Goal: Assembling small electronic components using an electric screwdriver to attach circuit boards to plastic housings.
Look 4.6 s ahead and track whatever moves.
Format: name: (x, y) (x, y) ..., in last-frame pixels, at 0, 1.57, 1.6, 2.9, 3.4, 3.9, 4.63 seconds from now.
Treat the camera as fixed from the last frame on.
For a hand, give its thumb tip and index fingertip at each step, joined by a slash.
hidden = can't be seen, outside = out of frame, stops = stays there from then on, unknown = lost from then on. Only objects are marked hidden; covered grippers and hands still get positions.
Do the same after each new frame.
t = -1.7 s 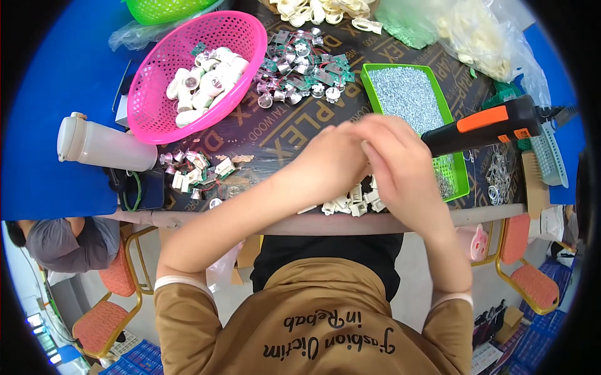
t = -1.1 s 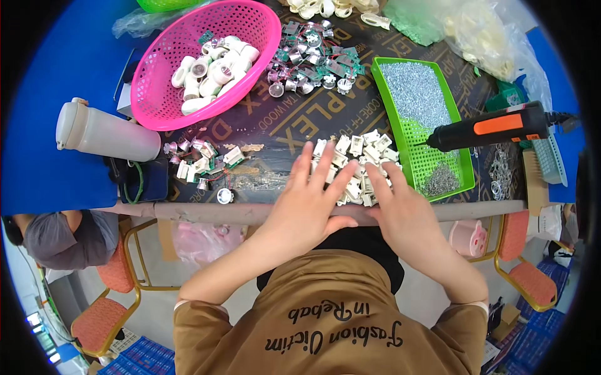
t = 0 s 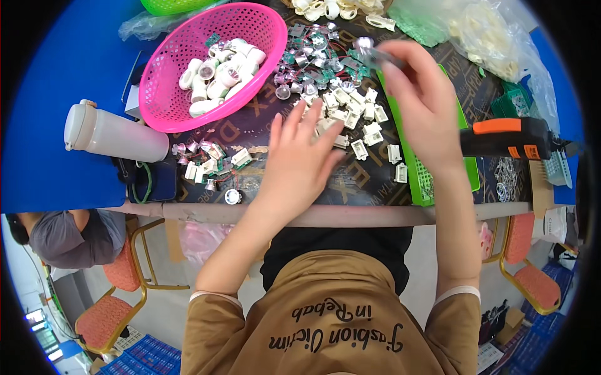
green circuit board with wired reflector: (380, 57) (380, 200) (379, 200) (341, 187) (337, 188) (335, 188) (346, 188)
left hand: (334, 154)/(337, 122) (334, 189)/(337, 177) (335, 189)/(337, 177) (335, 196)/(331, 178) (332, 201)/(326, 182) (330, 200)/(329, 181) (340, 199)/(338, 184)
right hand: (383, 70)/(379, 56) (390, 201)/(381, 189) (389, 201)/(380, 189) (355, 192)/(349, 179) (350, 194)/(343, 183) (351, 192)/(344, 182) (469, 187)/(490, 176)

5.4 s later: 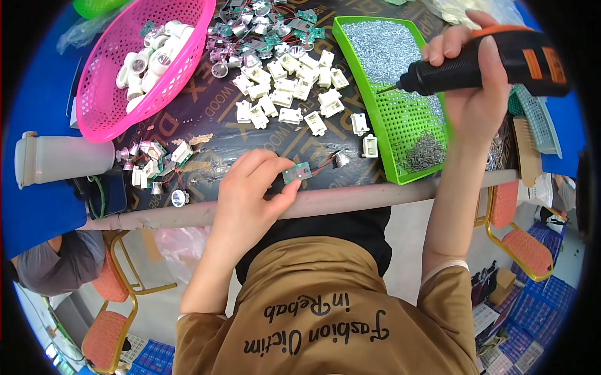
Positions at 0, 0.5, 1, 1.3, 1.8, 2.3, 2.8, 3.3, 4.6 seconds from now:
black and orange electric screwdriver: (484, 65) (471, 58) (467, 58) (467, 59) (441, 163) (383, 149) (366, 147) (439, 159) (435, 167)
green circuit board with wired reflector: (297, 172) (296, 173) (297, 173) (296, 174) (302, 171) (302, 171) (301, 172) (347, 170) (343, 172)
left hand: (292, 186)/(286, 168) (291, 186)/(285, 168) (293, 186)/(287, 167) (293, 187)/(287, 169) (298, 181)/(293, 164) (300, 182)/(294, 163) (300, 183)/(294, 164) (341, 185)/(337, 170) (339, 186)/(335, 168)
right hand: (499, 50)/(463, 12) (498, 55)/(440, 18) (490, 49)/(433, 23) (496, 50)/(441, 19) unknown

